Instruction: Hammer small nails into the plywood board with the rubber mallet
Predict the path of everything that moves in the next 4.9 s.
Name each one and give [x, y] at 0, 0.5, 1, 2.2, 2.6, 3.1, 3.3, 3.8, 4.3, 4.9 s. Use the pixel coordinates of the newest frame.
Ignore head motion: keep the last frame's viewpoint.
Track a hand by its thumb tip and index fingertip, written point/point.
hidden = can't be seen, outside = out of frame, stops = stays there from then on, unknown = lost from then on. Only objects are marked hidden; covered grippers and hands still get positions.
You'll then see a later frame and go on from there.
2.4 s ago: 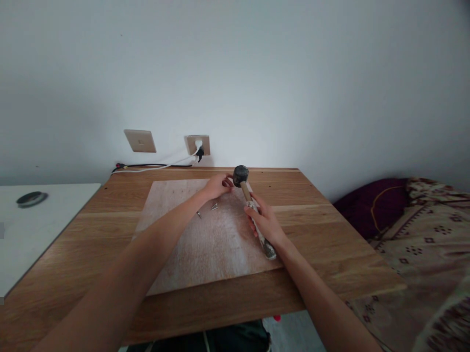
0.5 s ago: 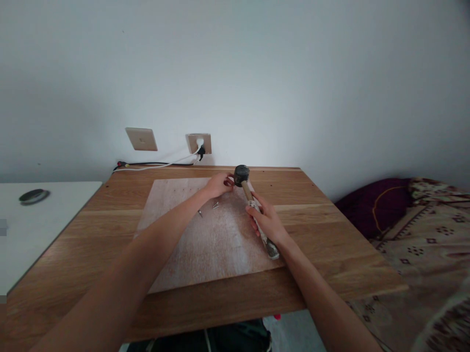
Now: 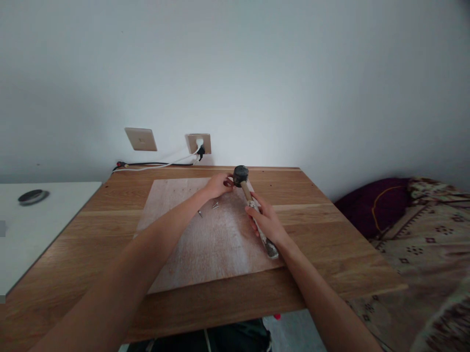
rubber mallet with wooden handle: [253, 203] [253, 203] [253, 204] [252, 204] [252, 204] [252, 204] [252, 204] [252, 205] [251, 203] [241, 203]
small metal nail: [216, 204] [216, 204] [216, 204] [216, 204] [216, 204] [216, 204] [219, 197] [224, 180] [225, 184] [222, 184]
left hand: [231, 189]/[237, 180] [232, 189]/[237, 179] [230, 189]/[237, 180] [230, 189]/[237, 181] [230, 189]/[236, 182] [225, 198]/[226, 195] [217, 206]/[219, 204] [224, 185]/[225, 184] [225, 187]/[226, 186] [223, 189]/[227, 179]
right hand: [245, 207]/[245, 192] [245, 207]/[244, 192] [245, 208]/[245, 193] [245, 208]/[245, 192] [245, 208]/[245, 193] [244, 208]/[246, 192] [244, 208]/[245, 193] [244, 208]/[246, 193] [244, 208]/[245, 192] [235, 209]/[235, 192]

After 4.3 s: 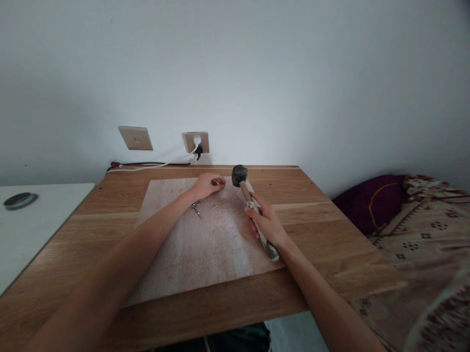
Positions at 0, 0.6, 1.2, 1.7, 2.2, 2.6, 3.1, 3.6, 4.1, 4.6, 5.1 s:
rubber mallet with wooden handle: [250, 203] [240, 203] [240, 204] [241, 204] [235, 191] [231, 199] [230, 203] stops
left hand: [223, 186]/[225, 186] [221, 189]/[225, 178] [218, 189]/[223, 181] [216, 207]/[220, 208] [213, 186]/[215, 184] [213, 188]/[216, 186] [212, 189]/[215, 179] [211, 189]/[215, 178] [211, 189]/[215, 178] [198, 198]/[200, 194] [200, 191]/[205, 192]
right hand: [244, 208]/[244, 192] [234, 210]/[234, 192] [234, 210]/[233, 193] [234, 210]/[235, 193] [226, 195]/[229, 179] [223, 204]/[226, 187] [223, 208]/[225, 189] [221, 210]/[221, 193] stops

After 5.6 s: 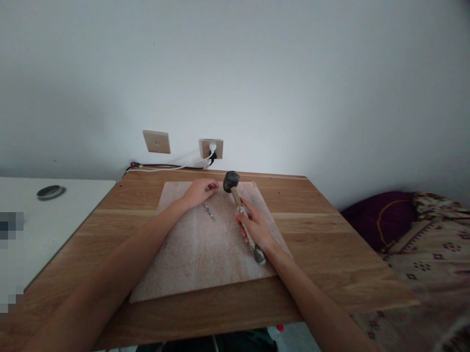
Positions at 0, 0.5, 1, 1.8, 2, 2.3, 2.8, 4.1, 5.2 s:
rubber mallet with wooden handle: [240, 208] [238, 207] [234, 210] [234, 210] [234, 210] [234, 210] [233, 210] [221, 210] [225, 208]
small metal nail: [206, 207] [206, 207] [206, 207] [208, 206] [208, 206] [207, 205] [208, 186] [204, 189] hidden
left hand: [216, 190]/[218, 191] [215, 192]/[220, 187] [213, 194]/[219, 183] [205, 205]/[206, 204] [206, 209]/[208, 208] [204, 208]/[206, 207] [202, 190]/[206, 191] [206, 194]/[211, 183] [200, 210]/[207, 208]
right hand: [235, 213]/[234, 198] [232, 212]/[231, 197] [228, 215]/[228, 199] [228, 216]/[229, 199] [227, 216]/[228, 200] [228, 216]/[229, 199] [228, 216]/[228, 200] [213, 215]/[216, 199] [217, 213]/[218, 197]

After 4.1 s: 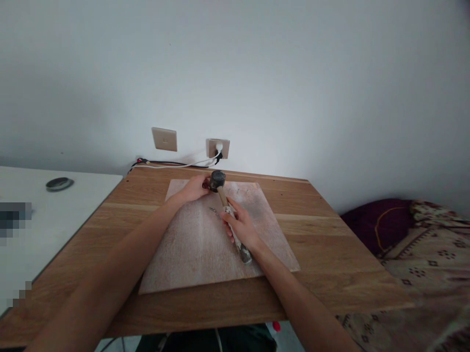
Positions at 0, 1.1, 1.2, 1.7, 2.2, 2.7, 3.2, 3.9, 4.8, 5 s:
small metal nail: [218, 215] hidden hidden [213, 190] [212, 188] [211, 186] [207, 187] stops
left hand: [211, 192]/[216, 182] [205, 207]/[212, 206] [205, 208]/[211, 208] [202, 199]/[205, 200] [212, 199]/[210, 197] [208, 191]/[209, 191] [208, 189]/[206, 188] [208, 190]/[207, 190] stops
right hand: [219, 213]/[221, 197] [224, 211]/[224, 196] [224, 210]/[224, 196] [223, 211]/[224, 196] [223, 211]/[225, 196] [225, 209]/[224, 196] [224, 211]/[222, 198] [224, 211]/[224, 196] [224, 210]/[225, 203] [223, 213]/[224, 208]

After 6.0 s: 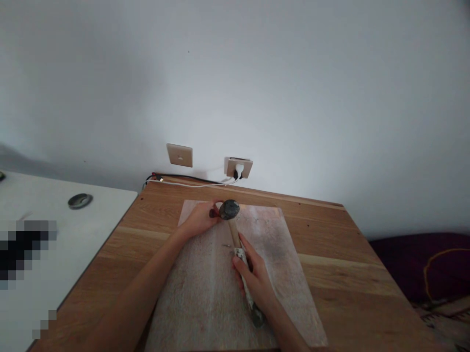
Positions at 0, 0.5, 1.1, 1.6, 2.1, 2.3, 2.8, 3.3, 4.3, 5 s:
rubber mallet with wooden handle: [238, 249] [236, 250] [247, 248] [248, 248] [247, 247] [246, 247] [244, 248] [229, 250] [243, 247] [257, 245]
small metal nail: [226, 245] [226, 245] [224, 244] [219, 228] [214, 214] [213, 213] [216, 215] hidden hidden hidden
left hand: [219, 219]/[224, 208] [218, 218]/[225, 203] [219, 240]/[222, 234] [209, 219]/[214, 220] [211, 215]/[214, 217] [209, 216]/[213, 218] [213, 217]/[216, 217] [210, 217]/[217, 209] [212, 216]/[215, 212] [226, 243]/[228, 247]
right hand: [231, 254]/[234, 232] [231, 256]/[233, 233] [241, 252]/[245, 229] [242, 250]/[243, 227] [241, 250]/[242, 228] [240, 251]/[242, 229] [235, 251]/[239, 228] [221, 255]/[226, 231] [234, 250]/[241, 227] [252, 243]/[257, 227]

